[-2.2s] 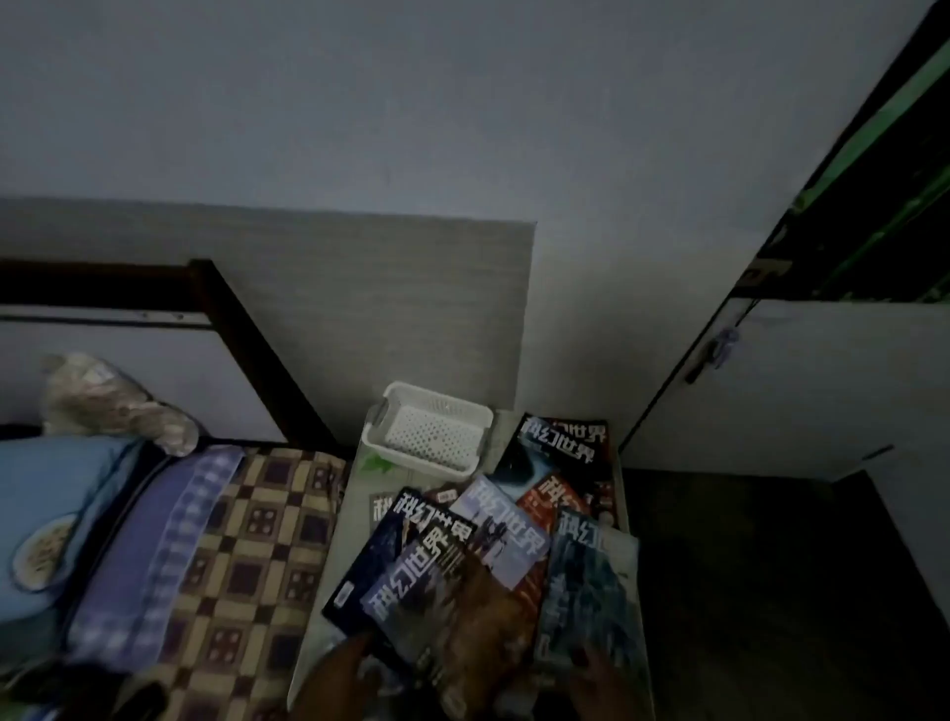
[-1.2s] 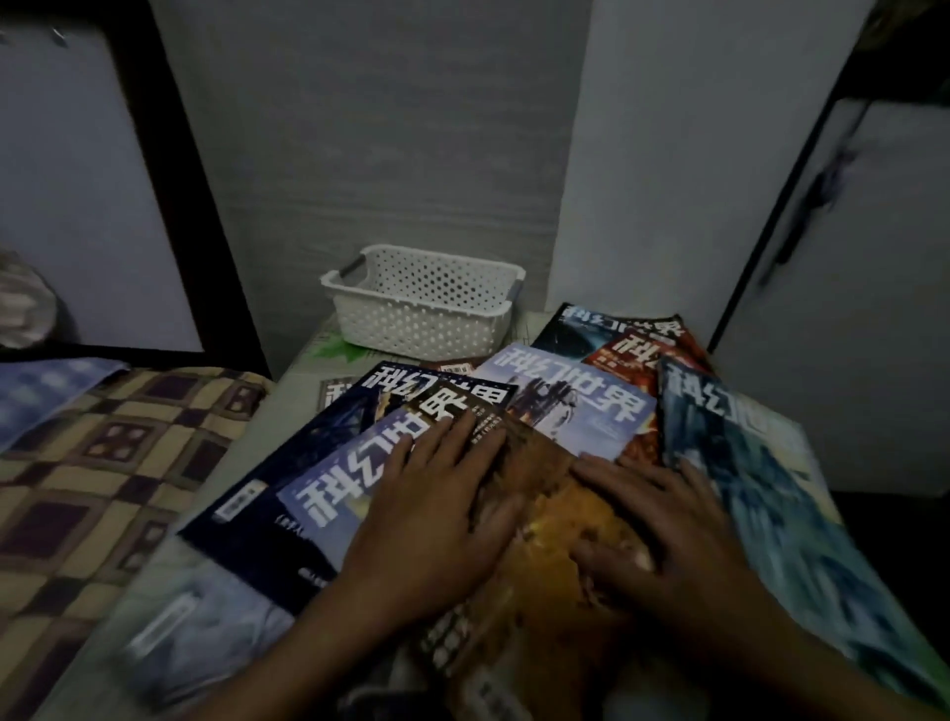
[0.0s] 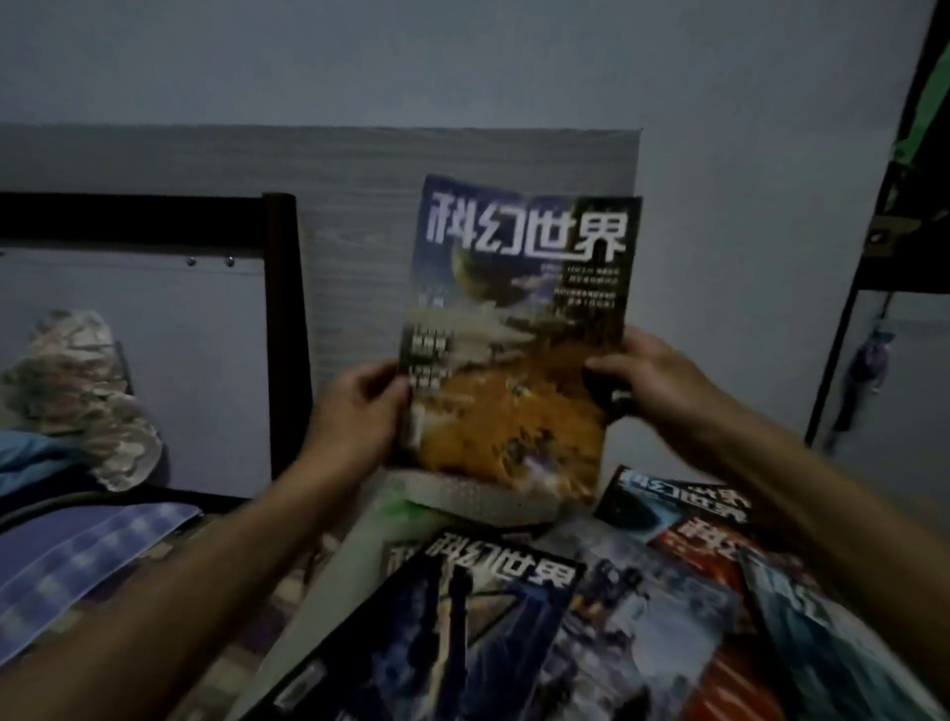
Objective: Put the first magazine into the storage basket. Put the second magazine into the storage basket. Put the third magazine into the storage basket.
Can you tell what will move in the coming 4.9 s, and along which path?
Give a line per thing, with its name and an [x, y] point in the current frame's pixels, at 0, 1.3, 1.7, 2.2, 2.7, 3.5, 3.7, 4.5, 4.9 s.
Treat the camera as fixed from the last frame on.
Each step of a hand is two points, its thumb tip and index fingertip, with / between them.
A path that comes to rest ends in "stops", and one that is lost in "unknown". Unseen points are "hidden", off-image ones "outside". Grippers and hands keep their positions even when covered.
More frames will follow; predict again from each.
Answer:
magazine with orange desert cover: [517, 339] [547, 414] [547, 414] hidden hidden hidden hidden hidden hidden
magazine with teal mountain cover: [839, 654] [839, 654] outside [625, 344] [513, 389] [511, 435] [511, 435] [511, 435] hidden
magazine with dark blue cover: [445, 639] [445, 639] [445, 639] [445, 639] [445, 639] [418, 705] [417, 714] [510, 307] [520, 401]
left hand: [404, 380]/[418, 361] [721, 651]/[682, 666] [847, 718]/[854, 691] [492, 381]/[492, 361] [457, 411]/[452, 408] [416, 614]/[375, 609] [388, 611]/[370, 606] [435, 296]/[437, 295] [462, 400]/[459, 403]
right hand: [583, 355]/[567, 338] [917, 659]/outside outside [661, 399]/[656, 398] [553, 404]/[553, 401] [547, 601]/[572, 618] [532, 616]/[557, 603] [571, 313]/[574, 314] [566, 408]/[571, 408]

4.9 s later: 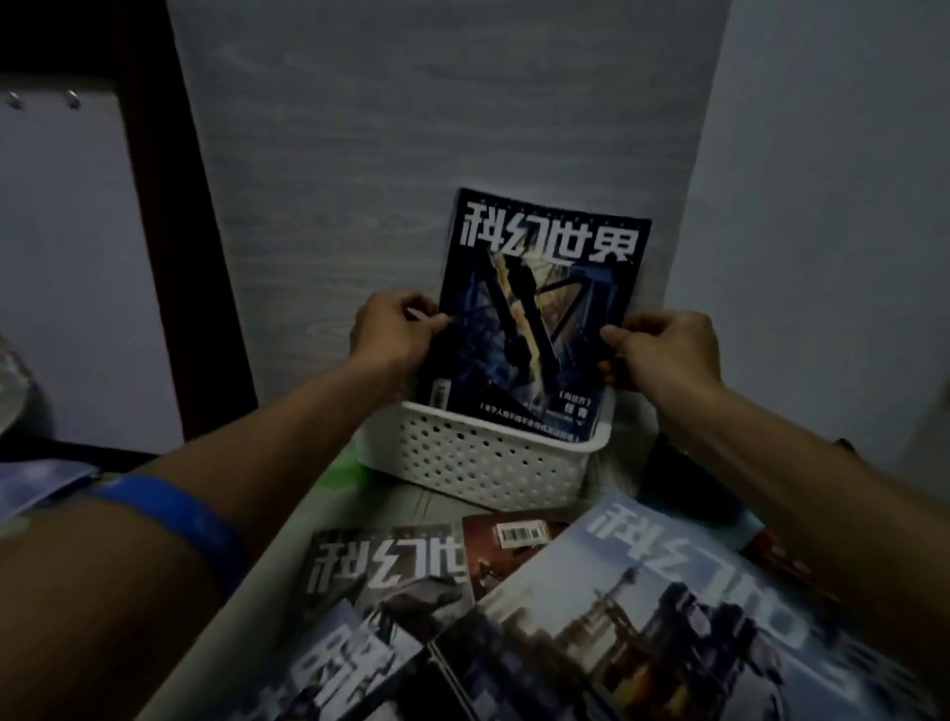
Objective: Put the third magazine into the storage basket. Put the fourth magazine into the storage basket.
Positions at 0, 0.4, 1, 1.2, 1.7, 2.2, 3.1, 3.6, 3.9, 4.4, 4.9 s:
magazine with dark blue cover: [531, 320] [550, 315] [550, 315] [550, 315] [550, 315] [550, 315] hidden hidden hidden hidden hidden
magazine with rocket launch pad cover: [668, 639] [668, 639] outside [692, 715] [630, 461] [532, 205] [485, 322] [518, 309] stops
left hand: [444, 322]/[439, 326] [474, 403]/[472, 396] [588, 719]/[543, 688] [645, 677]/[649, 698] [432, 543]/[437, 442] [411, 216]/[399, 191] [448, 388]/[428, 345] [441, 372]/[432, 344] [736, 647]/[677, 604] [870, 641]/[921, 671] [470, 553]/[547, 566]
right hand: [601, 333]/[610, 332] [675, 437]/[670, 414] outside outside outside [610, 260]/[624, 266] [556, 368]/[554, 292] [619, 373]/[637, 384] [912, 640]/outside outside outside

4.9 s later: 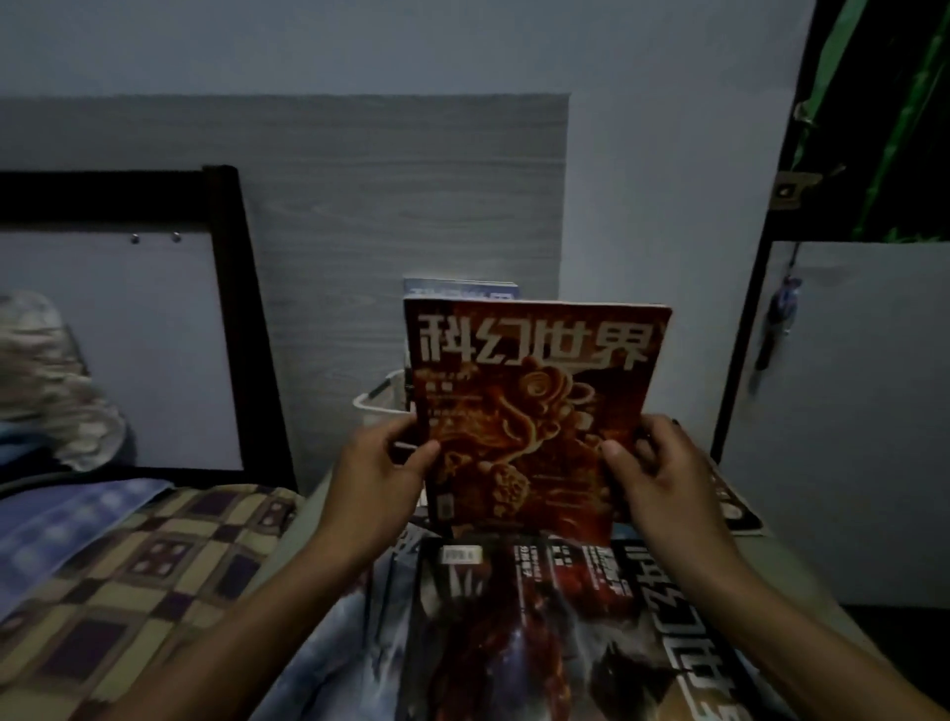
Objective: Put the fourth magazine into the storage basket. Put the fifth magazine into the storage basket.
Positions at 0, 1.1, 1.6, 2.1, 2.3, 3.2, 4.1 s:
magazine with red and gold cover: [527, 424] [450, 355] [446, 363] [446, 363] [446, 363] [446, 363] hidden
magazine with dark red and tan cover: [564, 639] [564, 639] [557, 659] [570, 599] [544, 446] [458, 272] [453, 345]
left hand: [437, 437]/[456, 425] [408, 361]/[403, 353] [483, 546]/[486, 516] [489, 519]/[499, 497] [448, 451]/[449, 431] [384, 279]/[385, 273] [418, 402]/[397, 366]
right hand: [609, 438]/[605, 423] [495, 374]/[503, 372] [552, 540]/[539, 513] [637, 507]/[707, 405] [660, 411]/[690, 364] [512, 301]/[499, 292] [510, 406]/[517, 387]

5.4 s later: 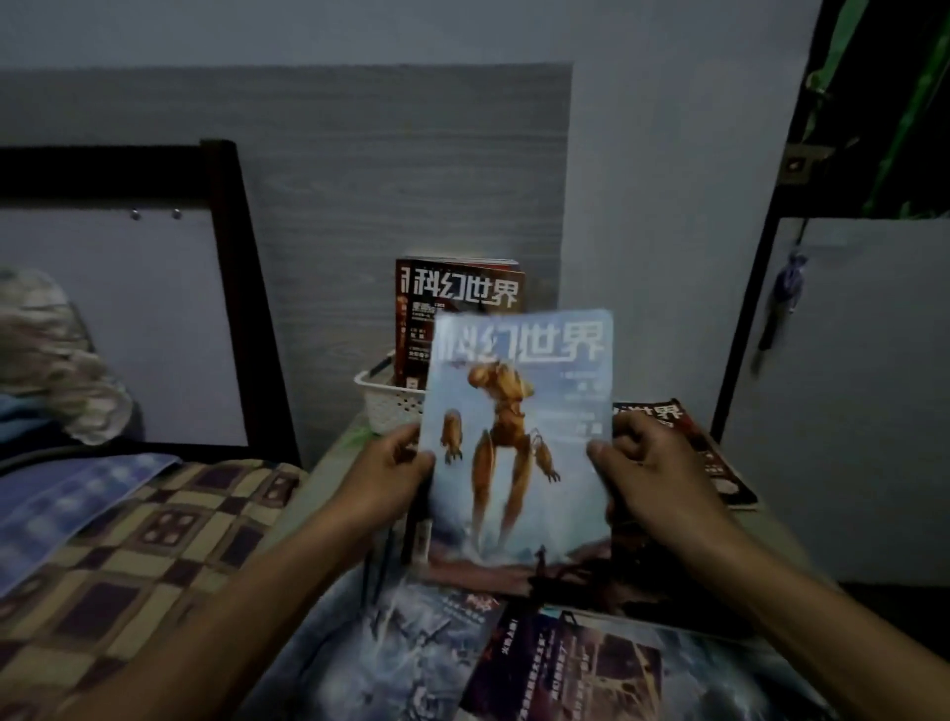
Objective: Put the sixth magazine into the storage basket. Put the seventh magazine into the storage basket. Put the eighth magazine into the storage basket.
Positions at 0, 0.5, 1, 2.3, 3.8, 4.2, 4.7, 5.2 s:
light blue magazine with orange robot: [515, 453] [460, 257] [463, 336] [457, 316] hidden hidden hidden hidden
black magazine with blue glow cover: [580, 436] [580, 436] [580, 436] [542, 486] [448, 333] [450, 324] stops
brown magazine with armored soldier cover: [653, 587] [653, 587] [653, 587] [653, 587] [653, 587] [653, 587] [565, 495] [603, 318]
left hand: [430, 450]/[451, 433] [386, 269]/[385, 259] [413, 349]/[414, 353] [486, 493]/[494, 445] [403, 360]/[403, 361] [444, 389]/[427, 365] [531, 471]/[490, 448] [506, 360]/[518, 338]
right hand: [589, 436]/[583, 434] [513, 278]/[516, 289] [497, 368]/[511, 328] [609, 467]/[627, 427] [497, 360]/[505, 370] [489, 379]/[488, 379] [576, 513]/[570, 508] [667, 370]/[649, 356]

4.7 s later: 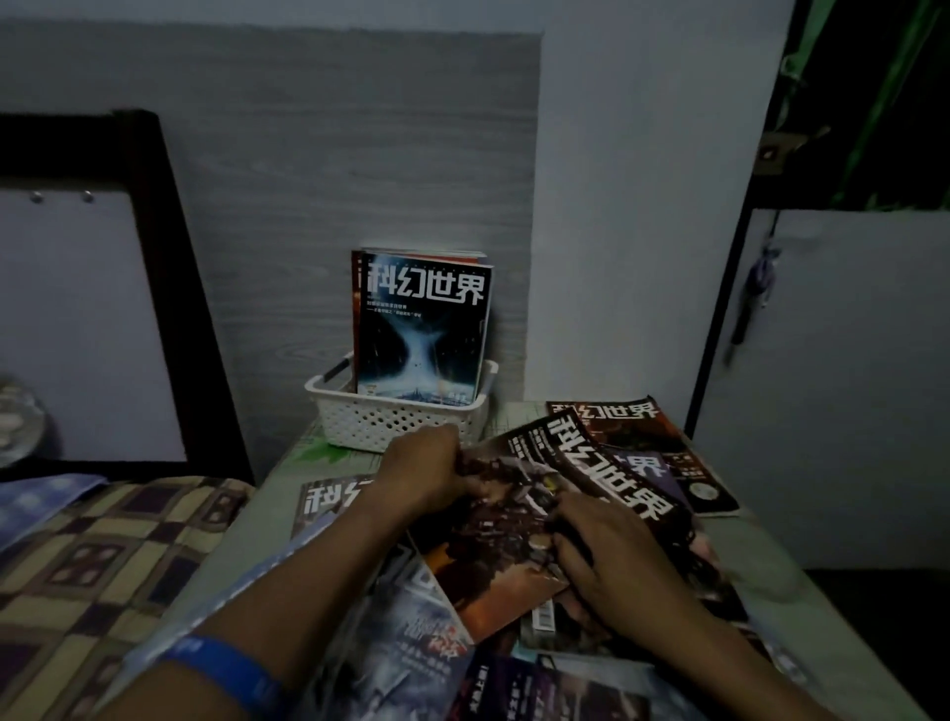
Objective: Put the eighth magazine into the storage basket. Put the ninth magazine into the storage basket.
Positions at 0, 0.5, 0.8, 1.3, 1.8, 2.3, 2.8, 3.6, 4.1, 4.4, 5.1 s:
brown magazine with armored soldier cover: [542, 520] [576, 325] [521, 414] [434, 266] [406, 336] [410, 341] [410, 341] [410, 341] hidden hidden hidden
grey magazine with ring and beams cover: [393, 654] [393, 654] [393, 654] [393, 654] [393, 654] [393, 654] outside [372, 453] [401, 284] [409, 293] [330, 301]
left hand: [503, 486]/[457, 462] [472, 369]/[485, 343] [410, 415]/[430, 383] [342, 298]/[343, 276] [354, 355]/[350, 352] [390, 445]/[379, 399] [337, 583]/[298, 577] [277, 492]/[298, 468] [311, 329]/[307, 307] [351, 320]/[348, 315] [346, 424]/[339, 391]
right hand: [553, 535]/[547, 529] [653, 377]/[633, 361] [595, 439]/[585, 394] [514, 330]/[511, 305] [456, 375]/[456, 376] [462, 386]/[461, 395] [436, 637]/[475, 645] [454, 476]/[436, 468] [470, 303]/[470, 294] [463, 300]/[462, 298] [455, 428]/[450, 420]

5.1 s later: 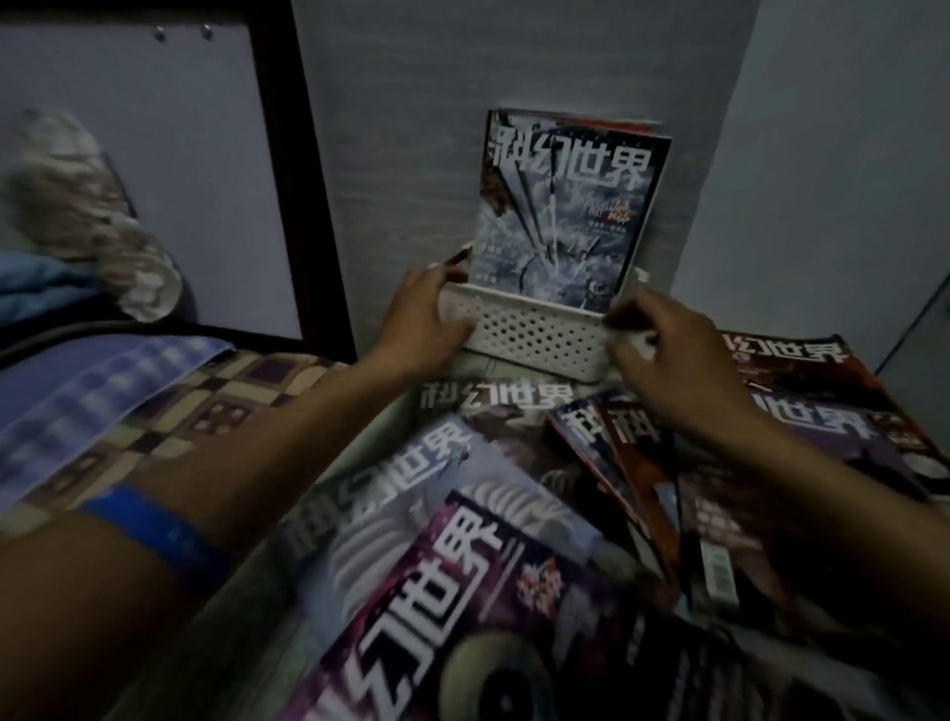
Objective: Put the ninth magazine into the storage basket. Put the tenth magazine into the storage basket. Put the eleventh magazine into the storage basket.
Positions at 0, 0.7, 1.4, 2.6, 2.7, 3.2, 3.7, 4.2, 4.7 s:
purple magazine with space station cover: [512, 639] outside [569, 375] [571, 219] stops
magazine with white spiral shells cover: [423, 528] [423, 528] [423, 528] [423, 528] [423, 528] [465, 589] [517, 361] [517, 318] [566, 199]
left hand: [470, 320]/[464, 281] [450, 558]/[458, 505] [428, 466]/[449, 421] [501, 272]/[480, 231] [485, 292]/[467, 253] [394, 470]/[369, 436] [394, 416]/[400, 382] [408, 352]/[417, 322] [491, 220]/[487, 207]
right hand: [608, 338]/[602, 328] [561, 713]/[585, 634] [660, 441]/[669, 383] [617, 284]/[641, 256] [605, 316]/[617, 281] [492, 616]/[544, 527] [619, 399]/[614, 359] [612, 379]/[618, 362] [618, 236]/[632, 248]

